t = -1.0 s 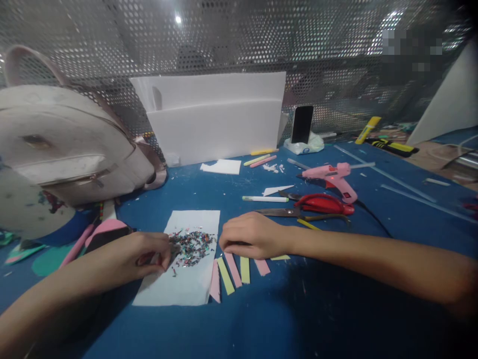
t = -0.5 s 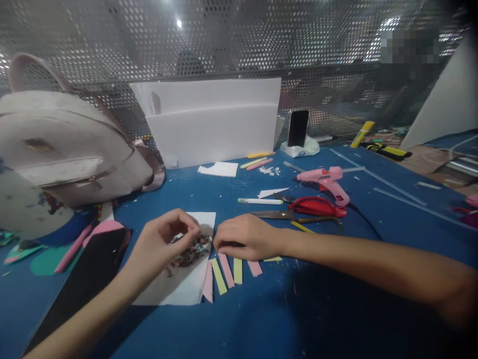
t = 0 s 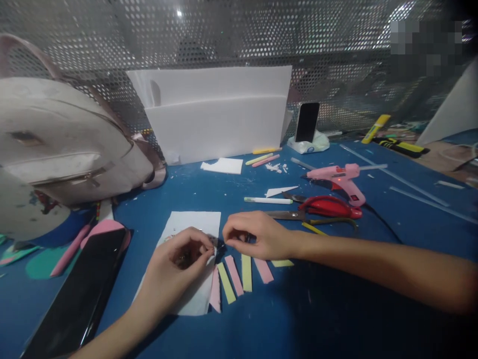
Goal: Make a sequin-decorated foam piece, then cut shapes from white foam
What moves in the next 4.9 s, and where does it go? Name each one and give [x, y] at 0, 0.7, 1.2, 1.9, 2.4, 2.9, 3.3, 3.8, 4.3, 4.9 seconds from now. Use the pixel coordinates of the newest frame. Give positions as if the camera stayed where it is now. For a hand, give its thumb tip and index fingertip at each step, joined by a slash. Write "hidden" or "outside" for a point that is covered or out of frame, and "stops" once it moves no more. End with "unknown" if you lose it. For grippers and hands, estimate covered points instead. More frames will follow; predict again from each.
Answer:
left hand: [209, 250]/[210, 251] [209, 252]/[210, 255] [210, 251]/[209, 254] [209, 251]/[210, 255] [209, 253]/[209, 257] [209, 252]/[209, 257] [212, 254]/[214, 256] [218, 253]/[217, 258] [220, 250]/[219, 259] [220, 250]/[220, 259]
right hand: [233, 242]/[230, 246] [233, 242]/[231, 246] [233, 243]/[230, 245] [233, 242]/[231, 246] [233, 243]/[230, 247] [233, 242]/[230, 246] [230, 249]/[229, 252] [230, 253]/[228, 255] [230, 252]/[229, 254] [228, 259]/[227, 254]

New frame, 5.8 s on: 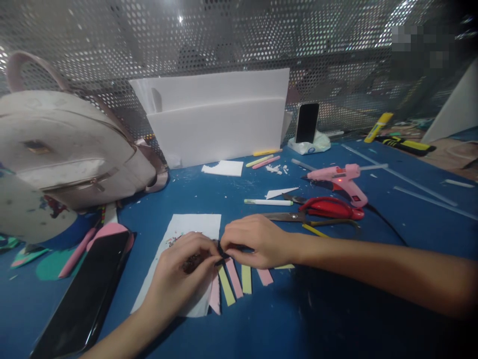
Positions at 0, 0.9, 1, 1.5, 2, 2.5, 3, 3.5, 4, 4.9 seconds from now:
left hand: [215, 252]/[216, 261] [192, 236]/[198, 237] [191, 238]/[196, 240] [197, 242]/[201, 244] [196, 242]/[200, 246] [198, 242]/[199, 247] [197, 242]/[201, 247] [199, 244]/[202, 247] [198, 244]/[199, 248] [209, 255]/[212, 258]
right hand: [230, 250]/[228, 254] [231, 238]/[229, 241] [231, 238]/[229, 242] [231, 239]/[229, 243] [231, 239]/[228, 243] [231, 239]/[229, 243] [231, 239]/[228, 243] [231, 240]/[228, 244] [231, 240]/[228, 244] [234, 247]/[229, 251]

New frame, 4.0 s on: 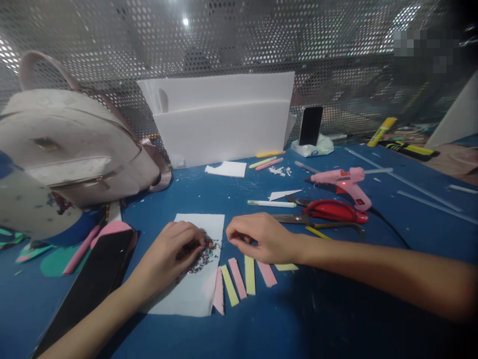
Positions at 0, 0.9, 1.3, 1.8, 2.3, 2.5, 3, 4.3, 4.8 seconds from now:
thin beading thread: hidden [224, 249] [224, 251] [223, 251] [223, 251] [223, 253] hidden hidden [225, 228]
left hand: [202, 244]/[203, 248] [213, 255]/[216, 258] [215, 256]/[217, 261] [214, 257]/[215, 258] [215, 257]/[216, 259] [214, 256]/[216, 259] [221, 257]/[222, 262] [221, 259]/[222, 266] [205, 244]/[202, 254]
right hand: [236, 241]/[232, 244] [238, 247]/[233, 251] [236, 247]/[232, 251] [237, 248]/[233, 252] [237, 247]/[233, 252] [237, 248]/[233, 252] [234, 254]/[232, 257] [231, 259]/[229, 259] [236, 214]/[241, 223]

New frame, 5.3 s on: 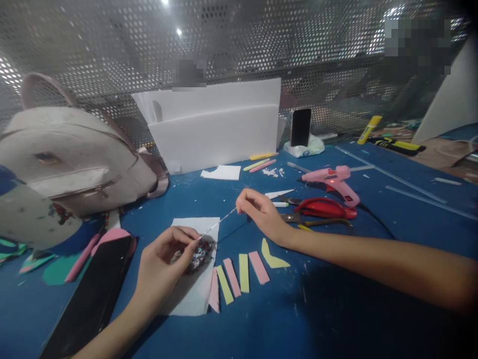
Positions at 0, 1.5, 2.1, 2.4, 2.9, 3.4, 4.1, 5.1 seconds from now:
thin beading thread: [219, 222] [221, 252] [219, 256] [219, 255] [219, 253] [220, 255] hidden hidden
left hand: [196, 240]/[193, 247] [208, 250]/[206, 255] [209, 254]/[209, 256] [209, 253]/[209, 255] [210, 253]/[212, 253] [210, 253]/[215, 256] [217, 255]/[226, 257] [216, 253]/[224, 256]
right hand: [239, 199]/[242, 212] [230, 240]/[228, 237] [230, 249]/[226, 251] [229, 250]/[225, 252] [230, 251]/[226, 252] [230, 251]/[225, 253] [230, 253]/[225, 253] [227, 247]/[224, 247]

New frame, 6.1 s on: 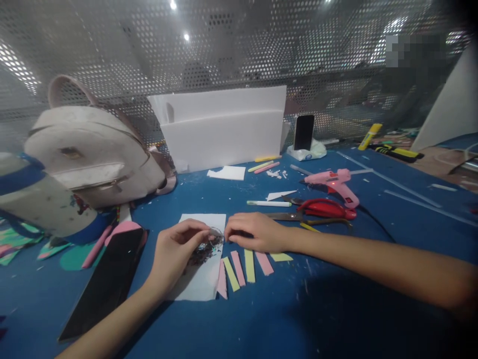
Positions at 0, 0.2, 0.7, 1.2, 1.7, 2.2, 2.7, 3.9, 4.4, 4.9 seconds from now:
pink and yellow foam strip fish: [249, 266] [247, 266] [244, 258] [246, 239] [248, 242] [255, 256] [260, 249] [267, 245] [265, 251] [265, 250]
thin beading thread: [218, 233] [215, 235] [216, 236] [216, 235] [215, 234] [216, 235] [220, 242] hidden hidden [234, 232]
left hand: [208, 231]/[209, 232] [206, 233]/[208, 234] [207, 234]/[209, 235] [206, 234]/[207, 234] [207, 234]/[208, 235] [207, 234]/[208, 235] [209, 239]/[210, 241] [231, 204]/[221, 182] [228, 206]/[219, 185] [228, 207]/[225, 192]
right hand: [233, 239]/[228, 241] [231, 273]/[225, 250] [239, 283]/[232, 249] [245, 257]/[226, 225] [240, 248]/[225, 233] [242, 248]/[224, 237] [242, 240]/[232, 237] [243, 237]/[234, 236] [247, 245]/[237, 245] [244, 247]/[238, 244]

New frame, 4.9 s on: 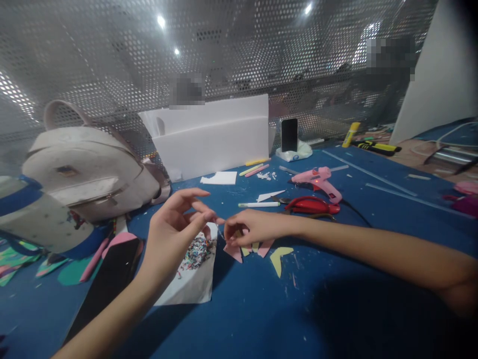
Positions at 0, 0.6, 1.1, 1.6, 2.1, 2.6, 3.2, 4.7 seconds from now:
pink and yellow foam strip fish: [252, 248] [253, 249] [254, 252] [254, 244] [253, 243] [253, 243] [253, 242] [255, 238]
left hand: [212, 211]/[208, 197] [211, 205]/[204, 192] [209, 204]/[202, 192] [221, 220]/[216, 198] [219, 224]/[218, 203] [219, 224]/[219, 206] [221, 227]/[220, 211] [212, 228]/[219, 219]
right hand: [233, 247]/[229, 245] [231, 251]/[224, 249] [231, 254]/[229, 250] [229, 238]/[227, 239] [226, 235]/[226, 236] [226, 234]/[226, 234] [225, 231]/[226, 231] [225, 221]/[226, 222]

